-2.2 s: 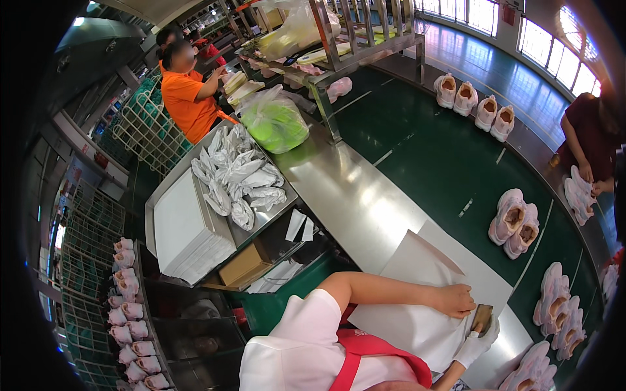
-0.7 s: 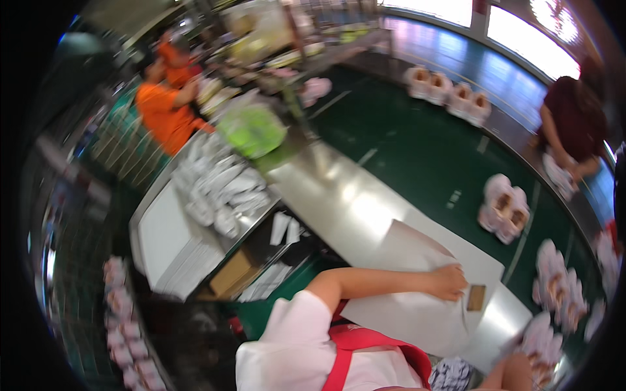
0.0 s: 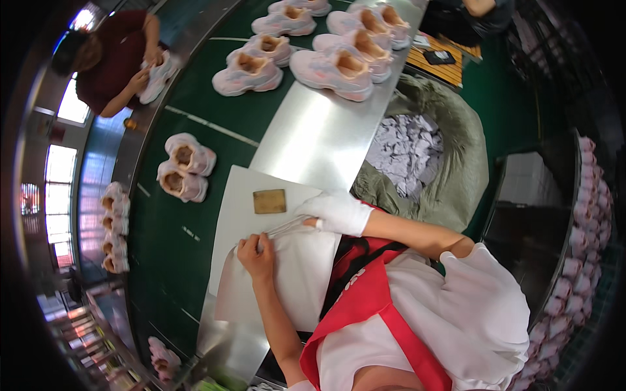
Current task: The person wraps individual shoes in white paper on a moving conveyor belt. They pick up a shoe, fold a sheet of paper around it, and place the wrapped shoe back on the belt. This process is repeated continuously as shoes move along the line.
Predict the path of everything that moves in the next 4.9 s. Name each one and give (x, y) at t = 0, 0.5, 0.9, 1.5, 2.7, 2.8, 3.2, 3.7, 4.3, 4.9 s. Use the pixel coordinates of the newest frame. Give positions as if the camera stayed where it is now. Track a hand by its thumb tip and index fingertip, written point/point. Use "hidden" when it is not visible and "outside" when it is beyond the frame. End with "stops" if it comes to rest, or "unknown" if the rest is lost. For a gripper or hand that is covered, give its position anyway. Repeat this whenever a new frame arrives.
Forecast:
white paper sheet: (279, 276) (315, 275) (317, 275) (314, 283) (299, 285) (289, 279) (280, 283) (280, 273) (288, 292) (272, 257)
crumpled tissue paper: hidden hidden hidden (395, 163) (233, 241) (227, 228) (226, 226) (201, 208) (268, 254) (279, 246)
left hand: (263, 236)/(263, 245) (294, 280)/(283, 278) (304, 267)/(303, 273) (317, 277)/(319, 259) (224, 264)/(229, 253) (217, 268)/(217, 262) (212, 272)/(216, 264) (242, 268)/(240, 270) (251, 286)/(243, 288) (237, 257)/(237, 267)
right hand: (308, 223)/(302, 213) (383, 167)/(384, 163) (374, 158)/(375, 155) (401, 159)/(400, 146) (234, 249)/(204, 243) (226, 227)/(196, 206) (236, 204)/(232, 201) (228, 184)/(216, 185) (278, 259)/(267, 251) (367, 290)/(246, 258)

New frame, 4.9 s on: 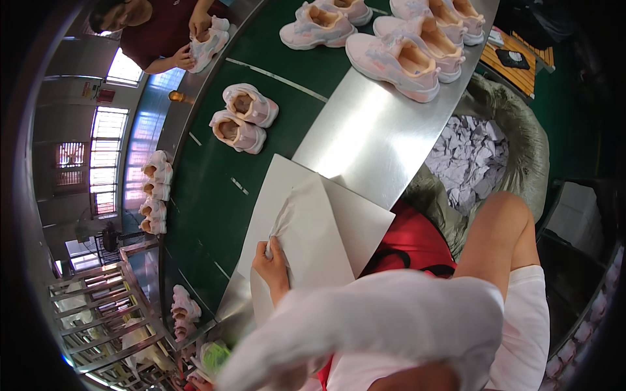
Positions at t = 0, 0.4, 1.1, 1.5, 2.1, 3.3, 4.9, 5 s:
white paper sheet: (308, 244) (305, 271) (297, 285) (296, 282) (293, 289) (302, 271) (297, 305) (296, 307)
crumpled tissue paper: hidden hidden hidden hidden hidden (470, 166) (238, 276) (233, 278)
left hand: (272, 240)/(271, 249) (270, 251)/(270, 256) (265, 252)/(265, 260) (265, 253)/(265, 260) (262, 257)/(262, 265) (271, 251)/(269, 255) (272, 294)/(264, 299) (269, 296)/(261, 303)
right hand: outside/(232, 318) (456, 129)/(450, 128) (439, 181)/(441, 175) (450, 154)/(447, 156) (444, 128)/(447, 125) (481, 174)/(496, 174) (274, 252)/(268, 252) (271, 250)/(266, 252)

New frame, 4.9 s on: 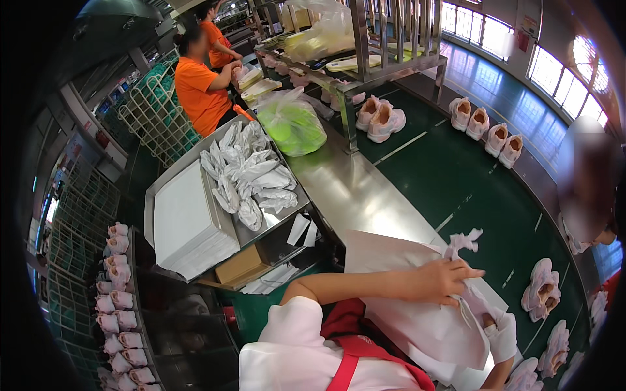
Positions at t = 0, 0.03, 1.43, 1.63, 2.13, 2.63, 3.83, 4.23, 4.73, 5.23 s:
white paper sheet: (421, 318) (421, 317) (444, 330) (479, 313) (457, 323) (477, 309) (478, 275) (473, 268) (474, 259) (460, 249)
crumpled tissue paper: (467, 269) (467, 263) (494, 306) hidden hidden hidden hidden hidden hidden hidden
left hand: (450, 308)/(447, 297) (455, 311)/(450, 300) (491, 309)/(505, 251) (461, 337)/(486, 292) (469, 260)/(479, 290) (483, 289)/(488, 298) (479, 231)/(486, 221) unknown
right hand: (482, 321)/(481, 313) (484, 318)/(482, 310) (462, 319)/(473, 302) (478, 316)/(490, 303) (459, 338)/(459, 335) (457, 316)/(482, 304) (459, 294)/(473, 274) (437, 301)/(453, 282) (412, 300)/(429, 279) (398, 279)/(416, 263)

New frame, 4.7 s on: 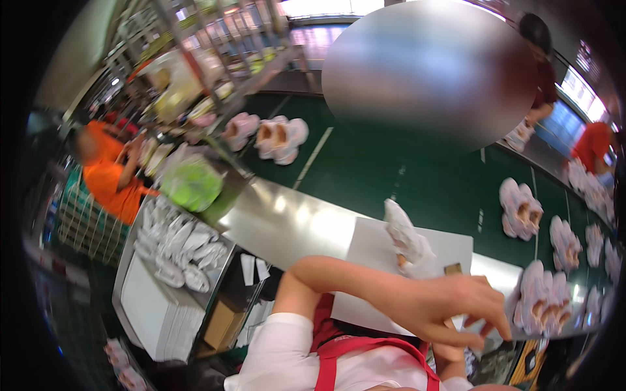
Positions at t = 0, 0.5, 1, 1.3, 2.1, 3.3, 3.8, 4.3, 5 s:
white paper sheet: (403, 231) (390, 223) (374, 241) (376, 239) (450, 211) hidden hidden hidden hidden
brown rubber pad: (453, 270) (453, 270) (453, 270) (453, 270) (453, 270) (453, 270) (453, 270) (453, 270) (443, 282)
pink sneaker: (389, 94) (389, 94) (392, 90) (391, 92) (390, 171) (394, 170) (394, 170) (397, 175) (421, 194)
pink sneaker: (409, 97) (409, 97) (412, 93) (414, 97) (422, 186) (427, 194) (423, 195) (462, 203) (462, 203)
white paper sheet: (401, 262) (401, 262) (401, 262) (401, 262) (401, 262) (401, 262) (401, 262) (401, 262) (396, 279)
left hand: (480, 346)/(502, 338) (538, 271)/(545, 221) (411, 109)/(407, 92) (406, 115)/(403, 104) (426, 177)/(421, 163) (432, 170)/(430, 169) (429, 181)/(430, 168) (403, 193)/(396, 192) (427, 274)/(431, 272)
right hand: (357, 296)/(363, 270) (336, 282)/(346, 259) (378, 262)/(386, 243) (379, 260)/(387, 242) (447, 231)/(457, 220) (424, 199)/(426, 195) (433, 186)/(437, 176) (458, 246)/(471, 233) (440, 286)/(443, 277)

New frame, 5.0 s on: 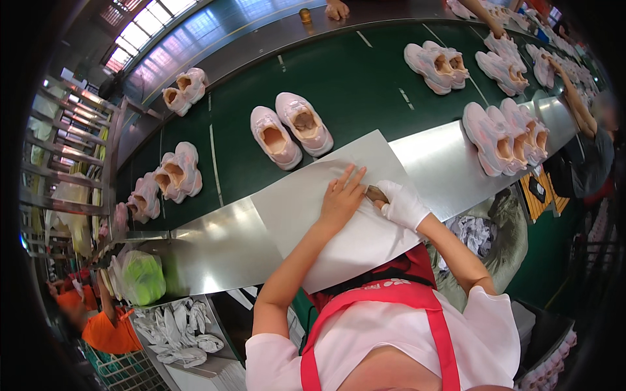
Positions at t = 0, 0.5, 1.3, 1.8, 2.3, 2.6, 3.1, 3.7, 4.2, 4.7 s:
brown rubber pad: (377, 195) (440, 164) stops
white paper sheet: (337, 220) (344, 242) (326, 239) (380, 248) (361, 246) (361, 244) (377, 247) (337, 231) (323, 229) (331, 232)
crumpled tissue paper: hidden hidden (480, 236) (390, 171) (377, 162) (376, 165) (363, 182) hidden hidden hidden
left hand: (360, 194)/(362, 190) (358, 200)/(356, 202) (347, 188)/(347, 185) (394, 200)/(391, 183) (358, 193)/(352, 188) (346, 192)/(342, 190) (398, 212)/(385, 209) (360, 182)/(348, 191) (354, 184)/(343, 194) (356, 187)/(345, 194)
right hand: (381, 197)/(377, 186) (449, 182)/(457, 173) (480, 243)/(483, 242) (414, 196)/(410, 187) (402, 170)/(394, 158) (406, 168)/(396, 156) (391, 183)/(384, 175) (448, 234)/(444, 233) (452, 216)/(458, 221) (468, 233)/(470, 235)

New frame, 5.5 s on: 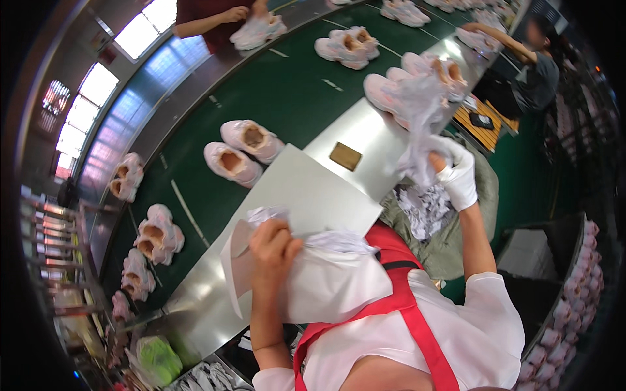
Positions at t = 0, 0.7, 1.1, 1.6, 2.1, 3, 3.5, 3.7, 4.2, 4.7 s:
pink sneaker: (233, 163) (233, 163) (233, 163) (233, 163) (233, 163) (233, 163) (233, 163) (233, 163) (233, 163) (249, 149)
white paper sheet: (313, 279) (257, 262) (267, 274) (275, 246) (268, 213) (279, 242) (250, 220) (249, 215) (236, 205) (262, 142)
crumpled tissue paper: (421, 127) (228, 210) hidden hidden hidden hidden hidden hidden hidden hidden
left hand: (299, 236)/(286, 244) (194, 244)/(194, 259) (225, 250)/(206, 233) (252, 236)/(203, 220) (307, 241)/(275, 215) (254, 218)/(269, 220) (259, 215)/(253, 206) (245, 207)/(243, 202) (202, 192)/(230, 190) (243, 131)/(240, 131)
right hand: (429, 159)/(424, 144) (283, 183)/(272, 156) (266, 286)/(229, 230) (261, 249)/(247, 213) (264, 244)/(254, 207) (283, 262)/(266, 233) (270, 242)/(255, 196) (263, 244)/(257, 207) (264, 228)/(251, 198) (279, 146)/(281, 134)

